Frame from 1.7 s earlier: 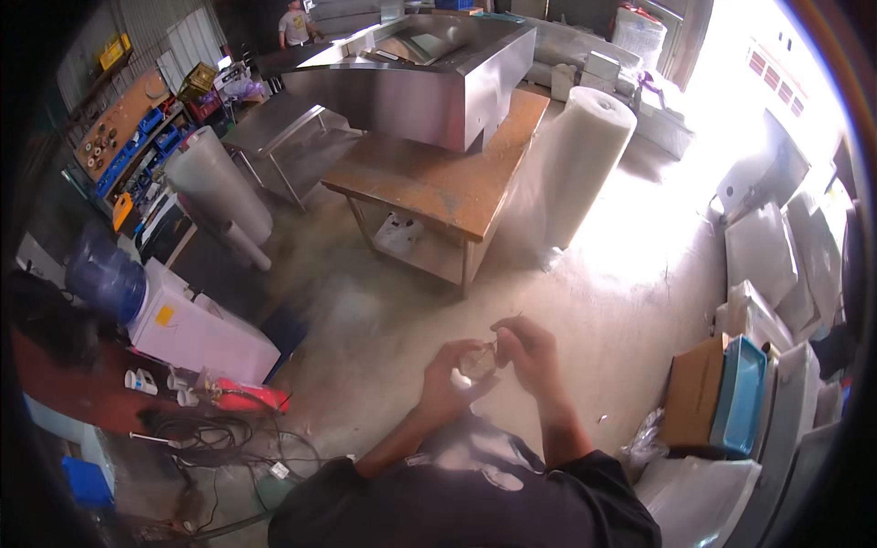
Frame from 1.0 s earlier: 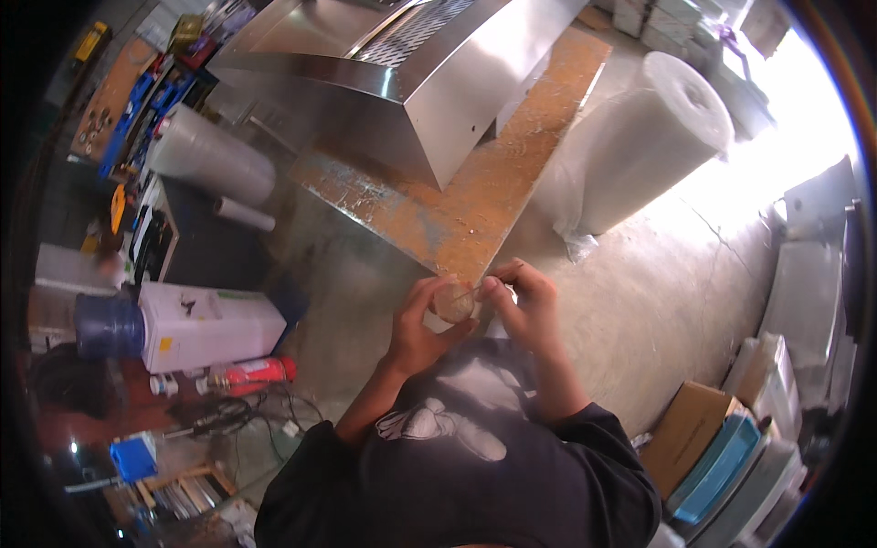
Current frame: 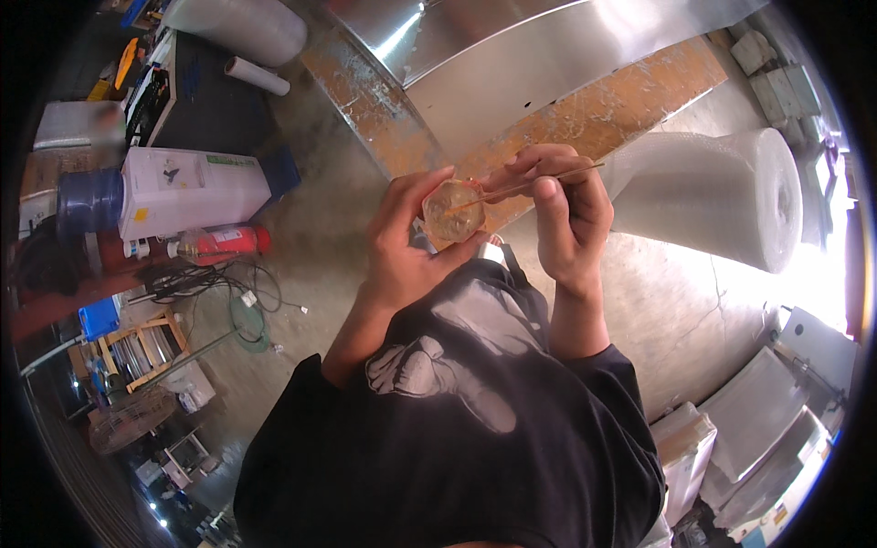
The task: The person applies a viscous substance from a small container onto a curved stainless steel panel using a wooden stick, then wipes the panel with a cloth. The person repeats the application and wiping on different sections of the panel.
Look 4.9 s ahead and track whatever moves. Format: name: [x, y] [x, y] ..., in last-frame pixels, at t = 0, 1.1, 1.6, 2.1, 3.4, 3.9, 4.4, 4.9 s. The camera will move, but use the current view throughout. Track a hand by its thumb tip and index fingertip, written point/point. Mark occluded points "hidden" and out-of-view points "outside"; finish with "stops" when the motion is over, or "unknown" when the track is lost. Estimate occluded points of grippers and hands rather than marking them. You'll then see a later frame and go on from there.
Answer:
small clear plastic cup with red label: [454, 211] [448, 192] [440, 187] [453, 178] [449, 163] [448, 160] stops
thin wooden stick with orange tip: [525, 185] [579, 134] [536, 85] [527, 134] [562, 50] [556, 47] [557, 49] [560, 55]
left hand: [478, 233]/[446, 170] [480, 214]/[447, 158] [475, 208]/[438, 148] [477, 195]/[437, 130] [479, 188]/[444, 131] [479, 184]/[440, 127] stops
right hand: [537, 181]/[527, 177] [591, 137]/[570, 124] [587, 88]/[560, 76] [519, 134]/[524, 124] [608, 46]/[583, 39] [595, 43]/[571, 42] [599, 43]/[573, 41] [616, 53]/[589, 34]

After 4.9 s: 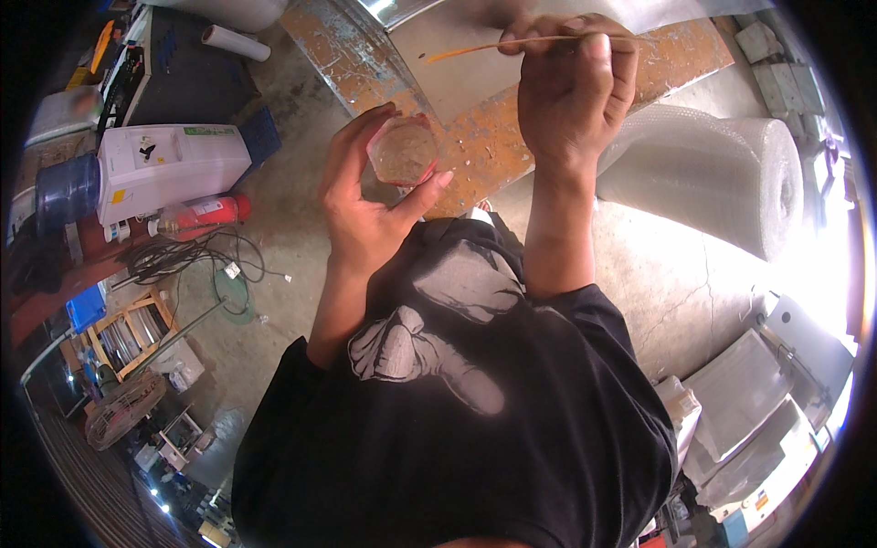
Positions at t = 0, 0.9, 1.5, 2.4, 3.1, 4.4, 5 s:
small clear plastic cup with red label: [403, 152] [216, 7] hidden hidden hidden outside hidden
thin wooden stick with orange tip: [537, 38] [529, 109] [497, 115] stops
left hand: [440, 173]/[395, 114] [206, 66]/outside unknown
right hand: [605, 39]/[574, 16] [568, 125]/[561, 113] [520, 130]/[512, 122] [514, 125]/[503, 113] stops

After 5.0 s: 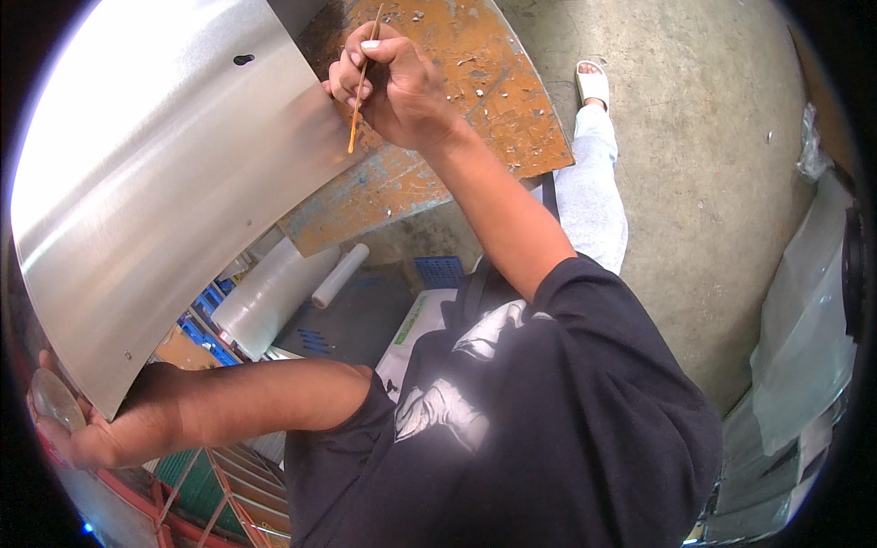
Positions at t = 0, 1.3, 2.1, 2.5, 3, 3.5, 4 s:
thin wooden stick with orange tip: [363, 77] [362, 80] [363, 80] [361, 79] [362, 78] [363, 78] [446, 51]
right hand: [369, 44]/[358, 61] [365, 46]/[357, 63] [365, 47]/[356, 62] [363, 48]/[357, 63] [361, 50]/[352, 62] [366, 47]/[356, 58] [472, 5]/[461, 18]

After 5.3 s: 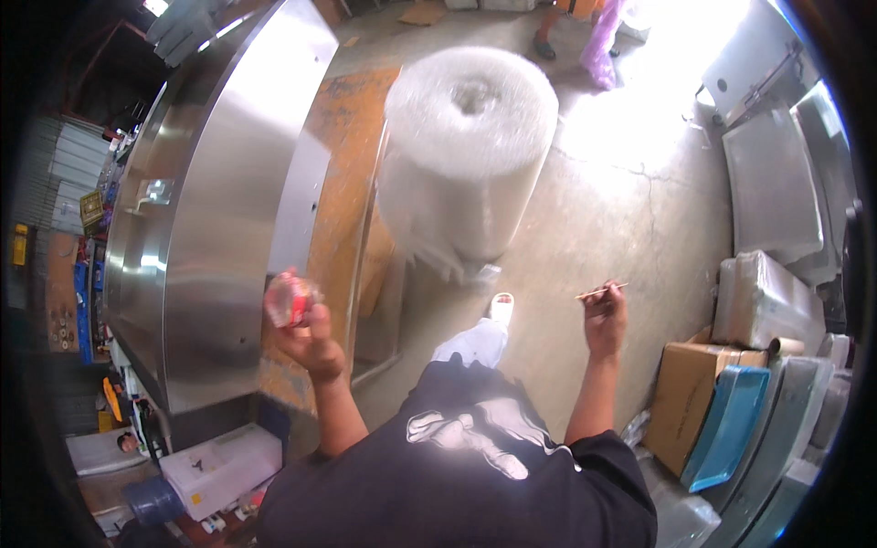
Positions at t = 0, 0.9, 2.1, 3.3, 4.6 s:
small clear plastic cup with red label: [289, 300] [449, 56] [305, 31] [307, 24] [322, 22]
thin wooden stick with orange tip: [600, 290] [597, 40] outside [326, 7] outside
left hand: [312, 306]/[282, 276] [469, 52]/[436, 54] [323, 22]/[290, 40] [327, 18]/[292, 30] [333, 21]/[306, 23]
right hand: [613, 290]/[609, 286] [607, 36]/[603, 36] outside outside outside

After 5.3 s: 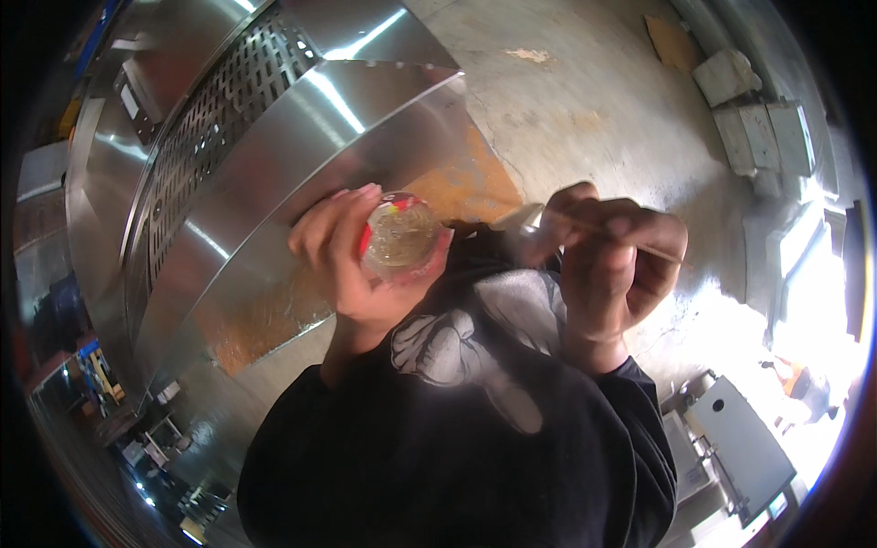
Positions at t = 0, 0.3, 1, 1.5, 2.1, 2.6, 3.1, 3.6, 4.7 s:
small clear plastic cup with red label: [403, 238] [393, 236] [389, 238] [388, 238] [388, 240] [390, 239] [409, 231] [468, 263] [660, 188]
thin wooden stick with orange tip: [610, 234] [536, 194] [524, 184] [528, 185] [529, 184] [544, 182] [655, 76] hidden [483, 261]
left hand: [445, 224]/[374, 189] [445, 226]/[360, 188] [442, 228]/[353, 188] [441, 228]/[354, 190] [444, 231]/[356, 190] [442, 232]/[358, 191] [458, 223]/[373, 185] [504, 215]/[400, 263] [638, 147]/[646, 224]
right hand: [607, 256]/[618, 231] [551, 225]/[569, 206] [539, 212]/[551, 194] [541, 210]/[553, 191] [539, 206]/[550, 190] [551, 207]/[566, 192] [675, 92]/[687, 63] unknown

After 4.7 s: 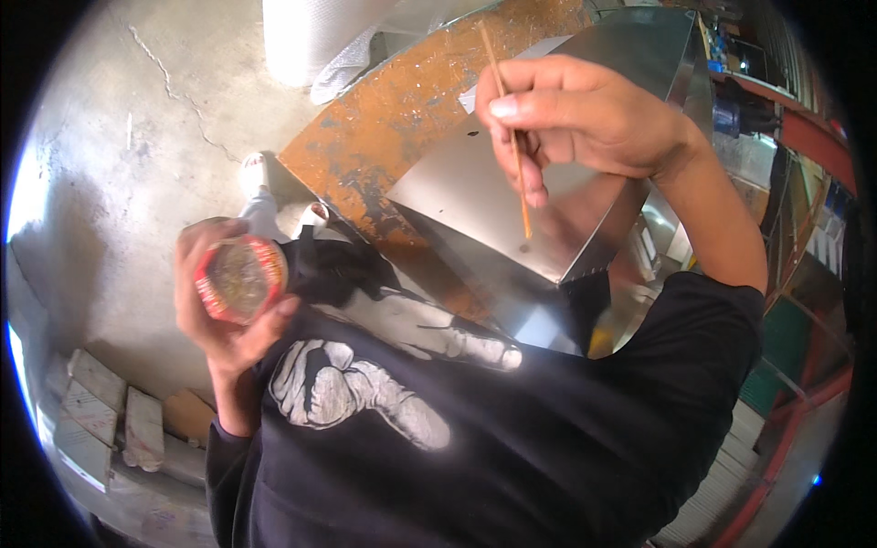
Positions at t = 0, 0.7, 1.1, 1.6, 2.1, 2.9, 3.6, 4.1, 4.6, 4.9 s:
small clear plastic cup with red label: [240, 278] [172, 258] [164, 260] [164, 260] [162, 261] [165, 257] stops
thin wooden stick with orange tip: [510, 130] [502, 152] [504, 156] [504, 153] [507, 152] [520, 135] [524, 141] stops
left hand: [294, 300]/[225, 224] [217, 258]/[150, 221] [208, 260]/[143, 224] stops
right hand: [497, 110]/[498, 137] [490, 145]/[499, 169] [487, 147]/[503, 176] [491, 145]/[503, 174] [492, 149]/[504, 175] [511, 132]/[511, 162] [515, 143]/[522, 177] stops

